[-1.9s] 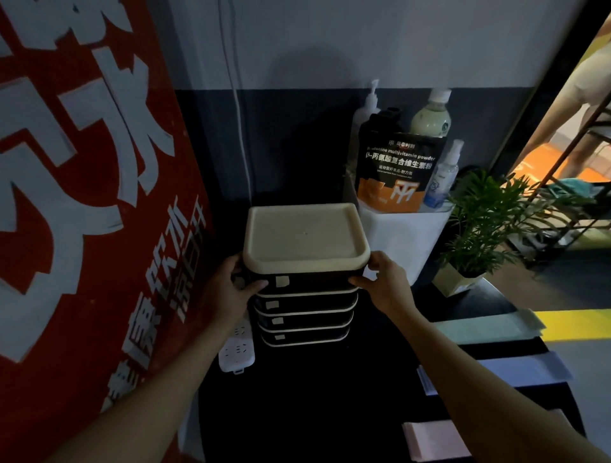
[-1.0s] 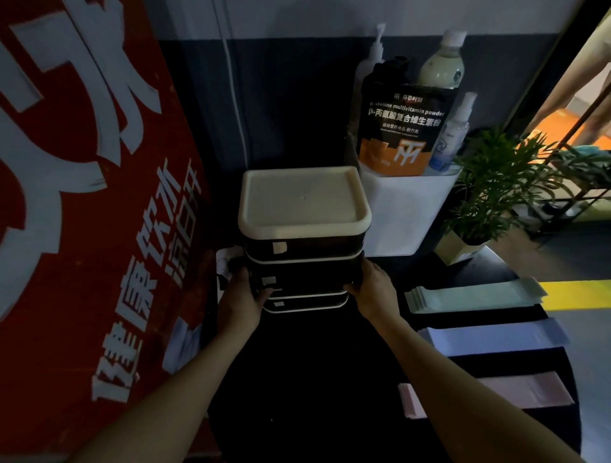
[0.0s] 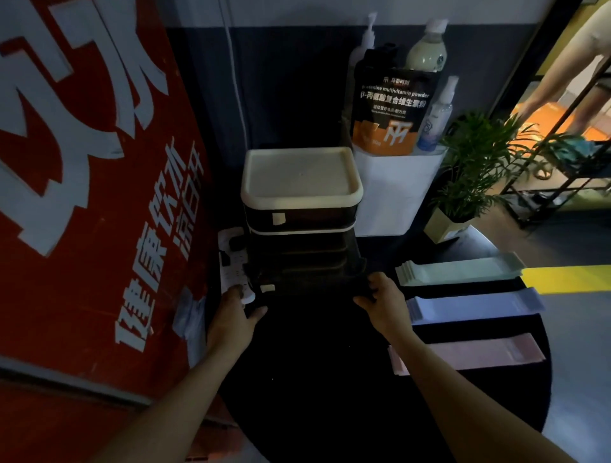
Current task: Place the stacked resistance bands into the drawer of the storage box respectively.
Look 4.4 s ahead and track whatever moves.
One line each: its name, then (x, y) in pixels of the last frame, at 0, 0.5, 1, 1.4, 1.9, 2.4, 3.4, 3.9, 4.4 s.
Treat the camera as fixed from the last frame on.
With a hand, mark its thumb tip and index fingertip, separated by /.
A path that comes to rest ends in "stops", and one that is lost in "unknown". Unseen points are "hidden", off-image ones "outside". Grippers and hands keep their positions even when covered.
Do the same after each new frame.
stack of pink resistance bands: (468, 355) (468, 355) (468, 354) (471, 355) (431, 353) (476, 354) (461, 363) (458, 331) (389, 244)
left hand: (264, 306)/(249, 291) (357, 347)/(350, 334) (402, 359)/(386, 349) (401, 362)/(393, 359) (385, 338)/(384, 331) (459, 367)/(463, 352) (422, 363)/(411, 352) (421, 334)/(420, 320) (346, 249)/(337, 234)
right hand: (355, 299)/(365, 284) (430, 355)/(435, 344) (468, 359)/(465, 355) (466, 358)/(464, 355) (424, 357)/(423, 347) (461, 350)/(466, 356) (478, 369)/(481, 371) (475, 340)/(480, 340) (411, 250)/(431, 255)

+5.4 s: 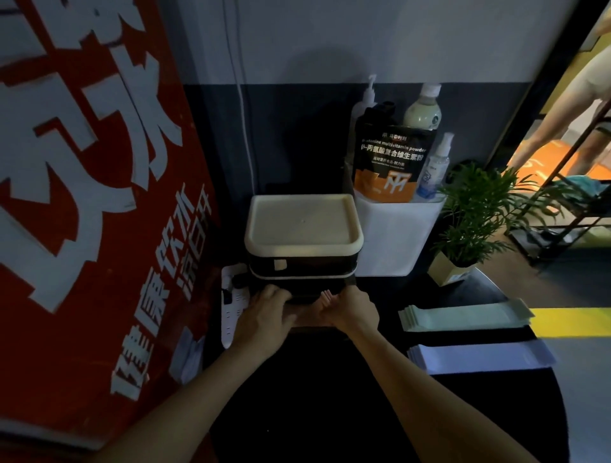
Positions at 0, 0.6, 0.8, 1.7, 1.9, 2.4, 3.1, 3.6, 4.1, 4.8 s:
dark translucent drawer: (304, 310) (304, 310) (306, 309) (306, 287) stops
dark translucent drawer: (308, 304) (308, 304) (308, 304) (308, 304) (308, 304) (304, 310) (304, 323) (303, 329) stops
left hand: (296, 310)/(291, 294) (308, 340)/(318, 318) (306, 322)/(311, 317) (268, 290)/(254, 272) (268, 286)/(254, 271) (273, 308)/(259, 295) (270, 338)/(256, 321) (264, 355)/(252, 334) (329, 383)/(318, 367) (421, 353)/(401, 353)
right hand: (323, 308)/(335, 307) (348, 333)/(347, 311) (350, 319)/(350, 313) (344, 286)/(352, 269) (344, 284)/(354, 272) (337, 307)/(342, 295) (336, 343)/(349, 328) (343, 354)/(350, 336) (412, 370)/(414, 358) (475, 358)/(477, 349)

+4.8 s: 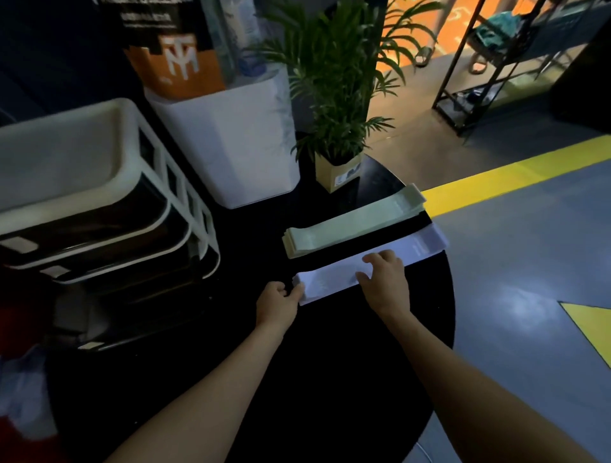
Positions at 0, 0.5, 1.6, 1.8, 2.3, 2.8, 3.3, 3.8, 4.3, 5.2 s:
stack of purple resistance bands: (368, 264) (368, 265) (322, 299) (331, 298) (343, 294) (345, 294) (344, 303) (273, 290) (136, 284) (131, 303)
left hand: (300, 282)/(284, 285) (312, 288)/(309, 291) (304, 301)/(300, 294) (302, 309)/(322, 293) (315, 312)/(306, 313) (320, 308)/(310, 305) (322, 322)/(307, 305) (242, 310)/(228, 285) (102, 306)/(93, 276) (95, 323)/(99, 298)
right hand: (360, 268)/(365, 255) (367, 272)/(369, 263) (305, 287)/(314, 304) (318, 294)/(331, 298) (370, 285)/(379, 275) (371, 288)/(378, 287) (368, 304)/(372, 303) (302, 293)/(311, 299) (165, 287)/(174, 289) (148, 296)/(173, 289)

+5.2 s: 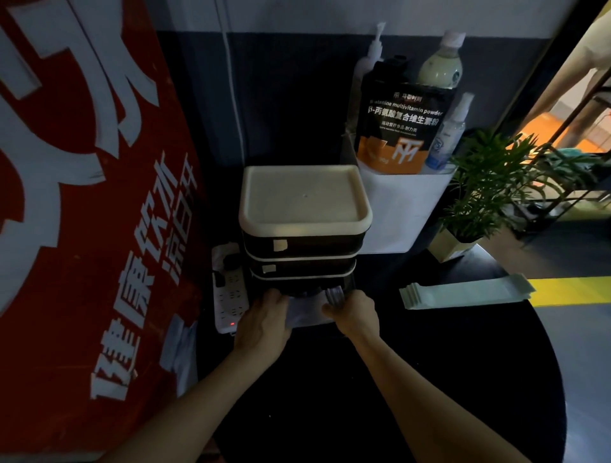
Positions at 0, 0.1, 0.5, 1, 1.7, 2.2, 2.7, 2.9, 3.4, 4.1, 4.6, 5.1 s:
stack of purple resistance bands: (306, 308) (306, 309) (308, 310) (304, 296) (298, 283) hidden hidden hidden hidden hidden hidden hidden
dark translucent drawer: (303, 310) (303, 310) (303, 310) (304, 303) (304, 289) stops
dark translucent drawer: hidden hidden hidden hidden hidden (303, 298) (304, 300) (303, 302) (303, 319) (304, 325) (297, 329) (297, 329)
left hand: (285, 317)/(287, 297) (292, 330)/(299, 307) (291, 336)/(303, 324) (286, 314)/(292, 308) (266, 291)/(247, 274) (267, 285)/(249, 267) (269, 301)/(251, 287) (270, 304)/(253, 292) (272, 331)/(253, 316) (275, 345)/(262, 323) (375, 320)/(368, 305) (423, 291)/(392, 295)
right hand: (326, 307)/(339, 307) (329, 306)/(342, 304) (336, 335)/(329, 308) (345, 313)/(330, 295) (351, 286)/(357, 259) (343, 280)/(351, 262) (336, 298)/(341, 281) (334, 302)/(338, 279) (337, 330)/(349, 312) (346, 340)/(357, 316) (414, 326)/(420, 311) (473, 298)/(472, 288)

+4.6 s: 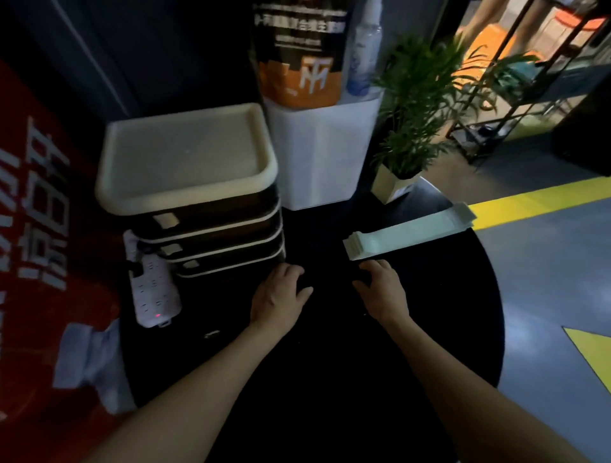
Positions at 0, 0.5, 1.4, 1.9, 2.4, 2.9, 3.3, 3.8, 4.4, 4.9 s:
stack of green resistance bands: (411, 234) (411, 232) (388, 250) (381, 262) (409, 245) (398, 252) (397, 253) (398, 255) (345, 266) (255, 283)
left hand: (310, 282)/(304, 267) (364, 239)/(336, 248) (341, 253)/(332, 256) (356, 251)/(342, 249) (399, 228)/(412, 233) (382, 262)/(353, 261) (383, 264)/(363, 262) (389, 267)/(376, 259) (342, 281)/(323, 263) (242, 294)/(227, 284)
right hand: (355, 279)/(361, 262) (417, 237)/(416, 226) (396, 253)/(392, 247) (373, 254)/(367, 251) (404, 235)/(418, 239) (422, 245)/(429, 234) (420, 248)/(424, 248) (414, 255)/(419, 252) (363, 268)/(367, 261) (270, 288)/(282, 285)

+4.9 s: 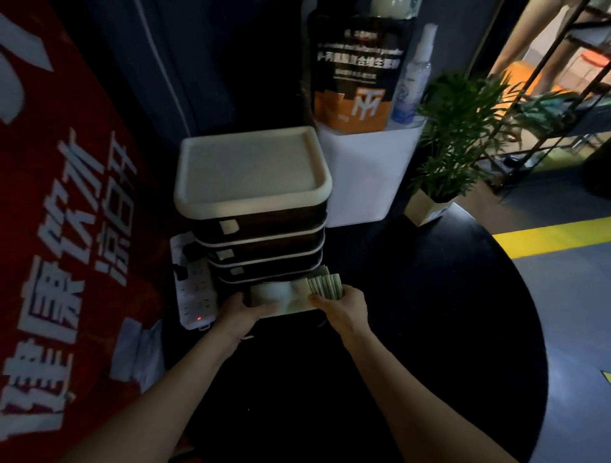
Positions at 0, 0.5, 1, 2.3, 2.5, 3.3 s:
stack of green resistance bands: (296, 293) (277, 302) (280, 301) (288, 283) (286, 282) (274, 282)
dark translucent drawer: (279, 317) (279, 317) (279, 317) (279, 317) (285, 294) (275, 285)
left hand: (286, 303)/(268, 293) (264, 307)/(238, 297) (279, 329)/(286, 295) (271, 294)/(284, 276) (266, 303)/(277, 287) (248, 292)/(219, 271)
right hand: (311, 299)/(322, 297) (291, 300)/(310, 295) (297, 300)/(312, 291) (310, 297)/(293, 272) (310, 300)/(301, 282) (306, 280)/(318, 253)

